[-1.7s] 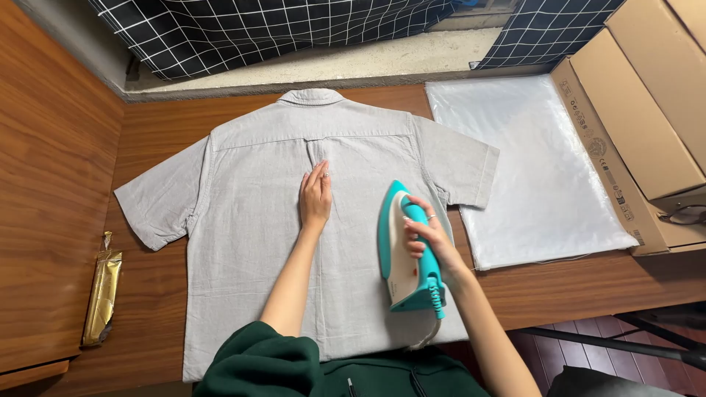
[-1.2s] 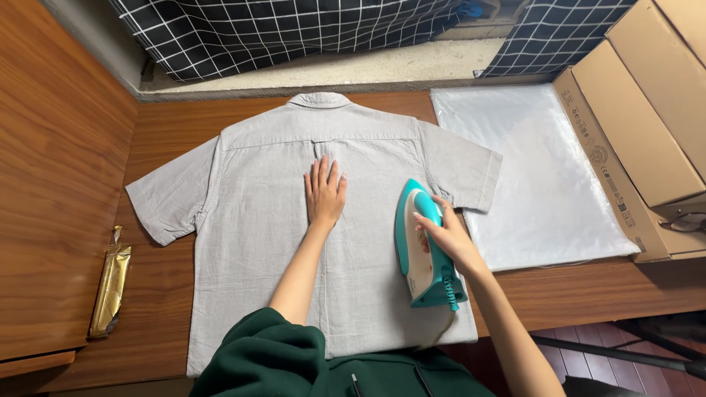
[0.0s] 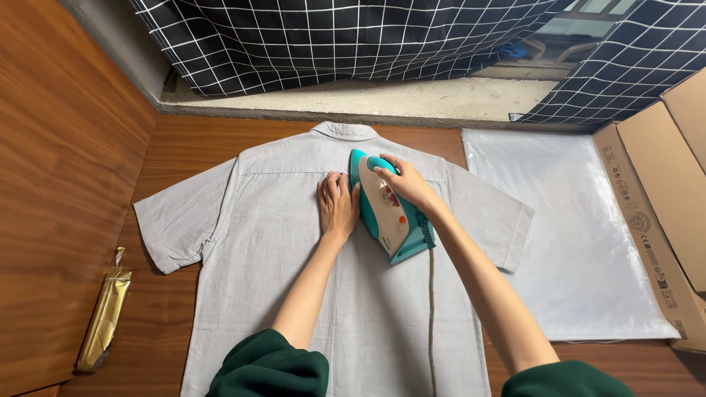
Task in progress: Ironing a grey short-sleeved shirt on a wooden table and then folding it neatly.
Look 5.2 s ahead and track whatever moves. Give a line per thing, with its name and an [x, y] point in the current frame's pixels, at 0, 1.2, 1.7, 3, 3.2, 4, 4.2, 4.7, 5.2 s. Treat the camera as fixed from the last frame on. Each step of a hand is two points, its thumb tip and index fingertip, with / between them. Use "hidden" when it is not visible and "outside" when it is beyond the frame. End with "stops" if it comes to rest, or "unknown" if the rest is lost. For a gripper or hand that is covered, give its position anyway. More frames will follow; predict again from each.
teal and white iron: [387, 208] [455, 215] [410, 207] [453, 218] [415, 211] [452, 221] [466, 223] [520, 239] [501, 228]
left hand: [359, 186]/[345, 176] [359, 181]/[351, 165] [358, 179]/[352, 165] [360, 179]/[353, 164] [358, 177]/[352, 163] [358, 180]/[352, 163] [358, 180]/[352, 163] [416, 198]/[412, 177] [444, 207]/[435, 188]
right hand: [370, 175]/[374, 159] [443, 174]/[454, 164] [395, 172]/[400, 158] [441, 177]/[448, 169] [397, 180]/[403, 163] [438, 185]/[446, 174] [455, 188]/[463, 178] [508, 208]/[509, 192] [488, 195]/[488, 182]

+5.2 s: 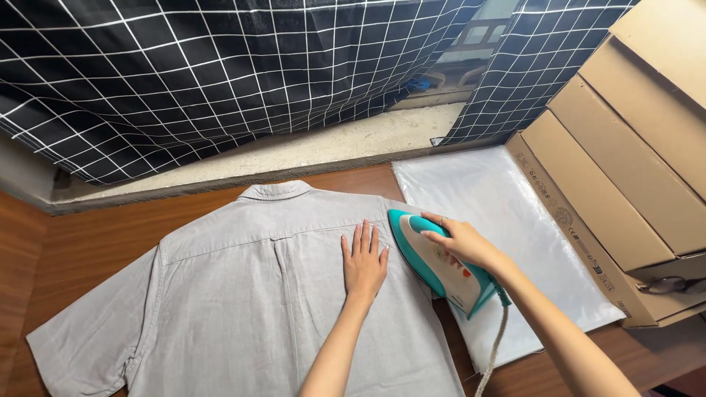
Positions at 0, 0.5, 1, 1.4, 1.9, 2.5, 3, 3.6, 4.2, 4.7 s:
teal and white iron: [445, 262] [436, 253] [488, 275] [515, 288] [452, 266] [433, 245] [476, 269] [515, 302] [476, 302] [511, 302]
left hand: [389, 248]/[377, 229] [389, 249]/[377, 229] [389, 250]/[377, 229] [388, 250]/[376, 229] [389, 251]/[377, 230] [389, 250]/[378, 229] [389, 250]/[377, 229] [388, 252]/[378, 232] [423, 294]/[416, 276] [425, 296]/[420, 280]
right hand: [424, 233]/[423, 217] [423, 219]/[426, 206] [471, 243]/[471, 225] [499, 249]/[503, 236] [432, 237]/[432, 220] [422, 213]/[421, 198] [467, 237]/[465, 221] [498, 265]/[501, 246] [461, 268]/[464, 247] [502, 266]/[505, 250]

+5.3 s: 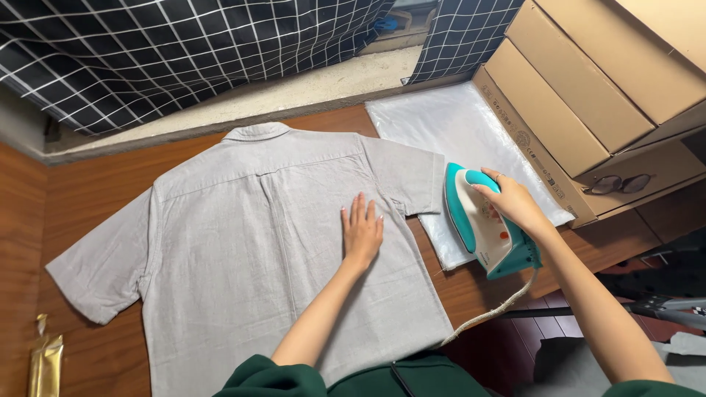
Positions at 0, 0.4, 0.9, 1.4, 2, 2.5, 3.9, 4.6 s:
teal and white iron: [489, 221] [446, 249] [340, 314] [221, 325] [228, 300] [225, 249] [240, 211] [198, 204]
left hand: [381, 218]/[374, 203] [376, 236]/[370, 220] [316, 231]/[326, 251] [239, 294]/[235, 273] [247, 280]/[243, 267] [231, 222]/[233, 220] [249, 180]/[247, 184] [194, 170]/[192, 177]
right hand: [477, 188]/[484, 175] [436, 208]/[439, 193] [330, 255]/[348, 234] [224, 272]/[262, 258] [285, 258]/[269, 235] [284, 252]/[269, 236] [283, 183]/[272, 172] [264, 189]/[262, 170]

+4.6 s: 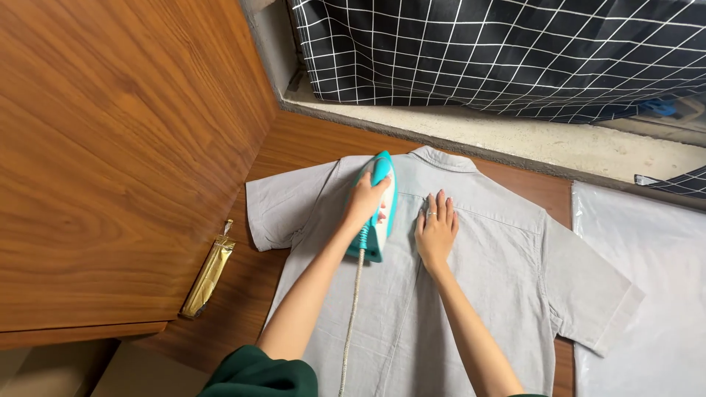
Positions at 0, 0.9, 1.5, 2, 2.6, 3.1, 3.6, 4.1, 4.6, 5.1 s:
teal and white iron: [373, 207] [322, 215] [292, 223] [264, 222] [279, 214] [272, 217] [282, 201] [289, 198] [281, 205] [286, 198]
left hand: [389, 180]/[379, 179] [351, 185]/[332, 182] [300, 192]/[287, 189] [270, 194]/[259, 193] [297, 194]/[288, 188] [291, 196]/[289, 193] [291, 182]/[289, 175] [300, 175]/[295, 169] [293, 185]/[292, 182] [303, 176]/[295, 172]
right hand: [423, 215]/[431, 197] [410, 220]/[417, 198] [346, 239]/[352, 216] stops

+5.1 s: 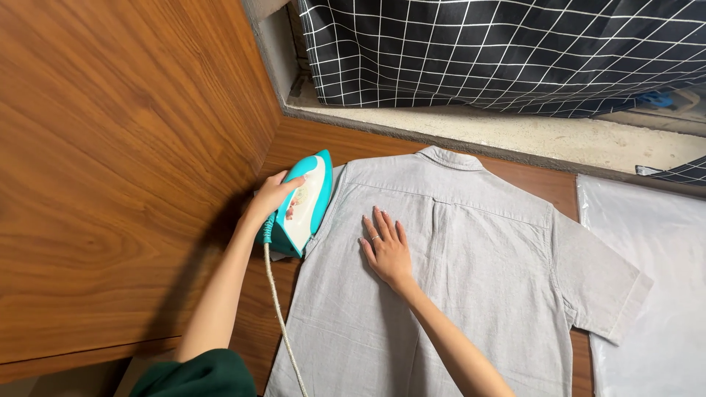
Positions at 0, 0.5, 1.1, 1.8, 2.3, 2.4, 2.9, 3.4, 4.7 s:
teal and white iron: [300, 205] [270, 209] [316, 252] [508, 372] outside outside outside outside outside
left hand: [317, 182]/[306, 178] [271, 182]/[261, 182] [319, 264]/[312, 264] [352, 294]/[356, 306] outside outside outside outside [312, 394]/[318, 395]
right hand: [361, 241]/[363, 219] [360, 241]/[361, 218] [353, 236]/[325, 253] [526, 387]/[504, 381] outside outside outside outside outside

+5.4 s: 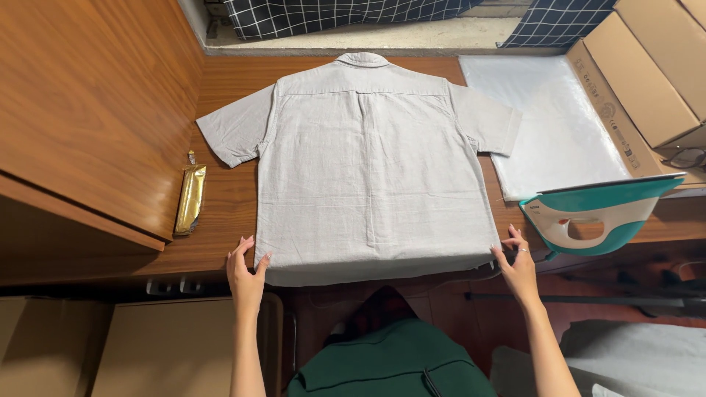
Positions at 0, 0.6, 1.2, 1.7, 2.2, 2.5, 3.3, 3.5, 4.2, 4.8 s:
grey short-sleeved shirt: [368, 163] [370, 163] [377, 175] [376, 165] [376, 156] stops
left hand: [269, 253]/[255, 245] [270, 259]/[253, 262] [251, 205]/[238, 209] [262, 154]/[259, 154] [261, 148]/[250, 142] [367, 164]/[370, 145] [328, 175]/[327, 161] [369, 190]/[367, 170] [304, 209]/[294, 190] [305, 210]/[293, 190]
right hand: [492, 249]/[503, 245] [494, 250]/[503, 249] [514, 200]/[522, 199] [485, 151]/[490, 150] [477, 149]/[485, 138] [372, 160]/[370, 141] [397, 181]/[401, 160] [373, 195]/[375, 171] [454, 203]/[467, 183] [424, 218]/[435, 196]

